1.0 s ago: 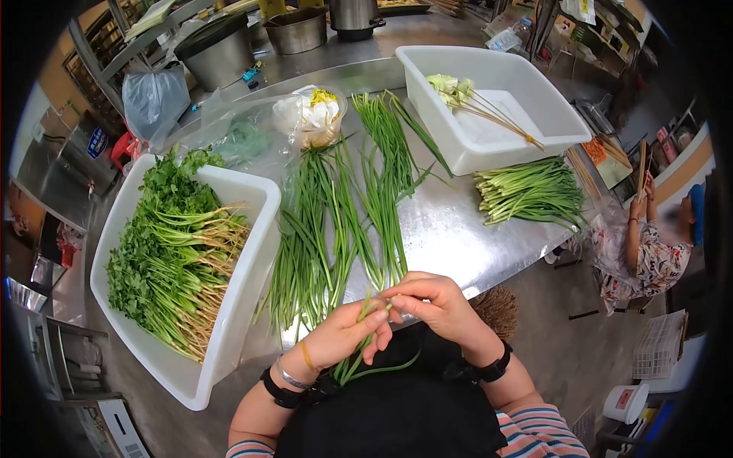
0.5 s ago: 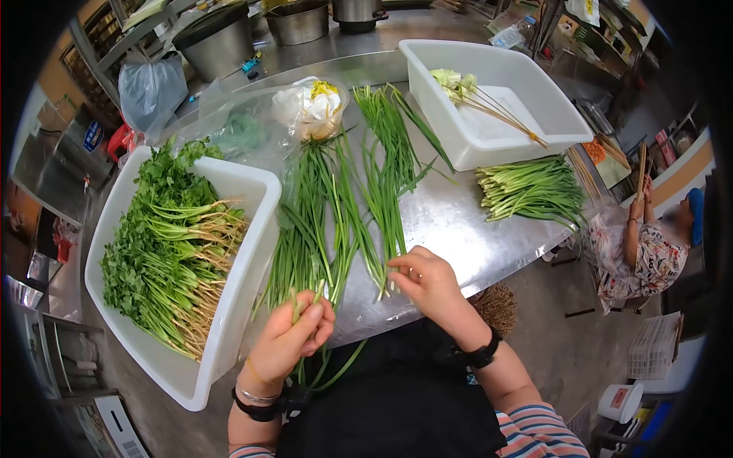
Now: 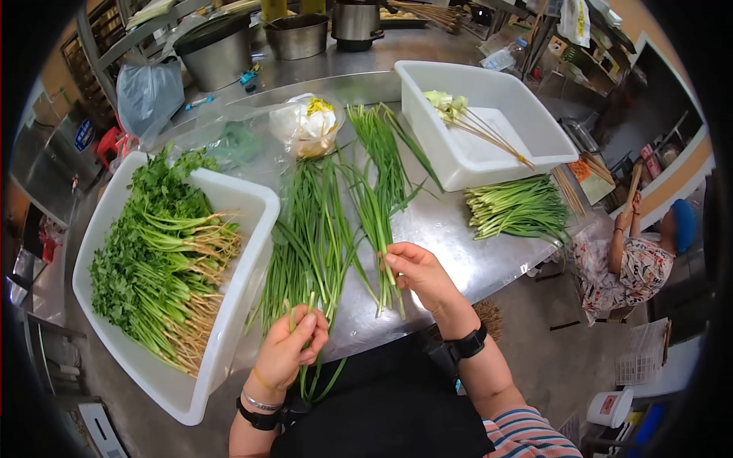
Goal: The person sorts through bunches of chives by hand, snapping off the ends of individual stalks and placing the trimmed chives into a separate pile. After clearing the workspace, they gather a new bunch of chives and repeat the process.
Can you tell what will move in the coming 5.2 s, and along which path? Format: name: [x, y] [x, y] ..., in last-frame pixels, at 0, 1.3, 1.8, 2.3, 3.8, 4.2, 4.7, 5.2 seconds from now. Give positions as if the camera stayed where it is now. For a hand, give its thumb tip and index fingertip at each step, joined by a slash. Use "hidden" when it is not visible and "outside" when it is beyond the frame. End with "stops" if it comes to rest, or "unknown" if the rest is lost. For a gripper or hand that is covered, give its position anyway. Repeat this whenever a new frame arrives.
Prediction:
small bunch of chives: [302, 353] [323, 332] [321, 333] [321, 333] [315, 334] [309, 360] [294, 360] [304, 363]
single chive stalk: [378, 229] [320, 278] [320, 273] [318, 272] [318, 286] hidden hidden hidden
left hand: [313, 315]/[321, 328] [348, 292]/[346, 298] [353, 296]/[342, 298] [350, 296]/[339, 296] [334, 294]/[332, 294] [338, 330]/[346, 340] [295, 317]/[306, 338] [326, 325]/[330, 339]
right hand: [389, 256]/[384, 253] [372, 304]/[367, 313] [374, 315]/[370, 321] [374, 318]/[374, 318] [386, 347]/[384, 333] [383, 325]/[381, 318] [423, 289]/[425, 283] [387, 294]/[393, 280]

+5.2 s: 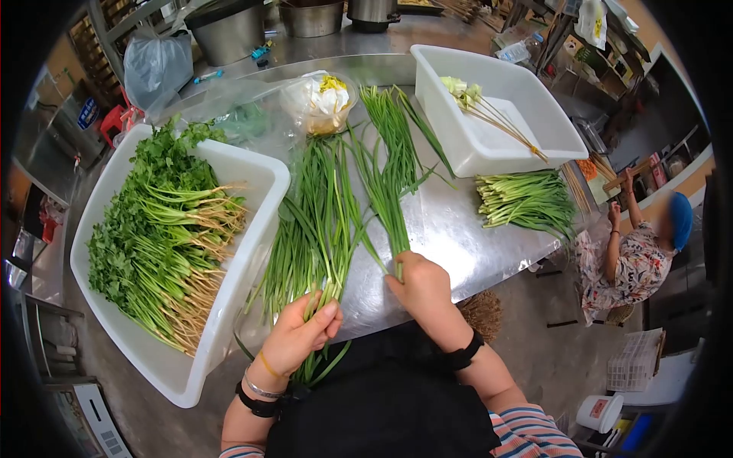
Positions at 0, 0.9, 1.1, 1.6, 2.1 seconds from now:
small bunch of chives: [309, 343] [307, 341] [307, 337] [323, 329] [332, 320]
single chive stalk: [369, 244] [360, 236] [402, 231] [359, 333] [354, 306]
left hand: [334, 304]/[338, 319] [330, 300]/[333, 313] [325, 295]/[330, 309] [356, 295]/[359, 292] [362, 290]/[361, 290]
right hand: [395, 276]/[401, 261] [396, 273]/[389, 265] [461, 264]/[468, 252] [385, 249]/[383, 261] [383, 265]/[373, 263]

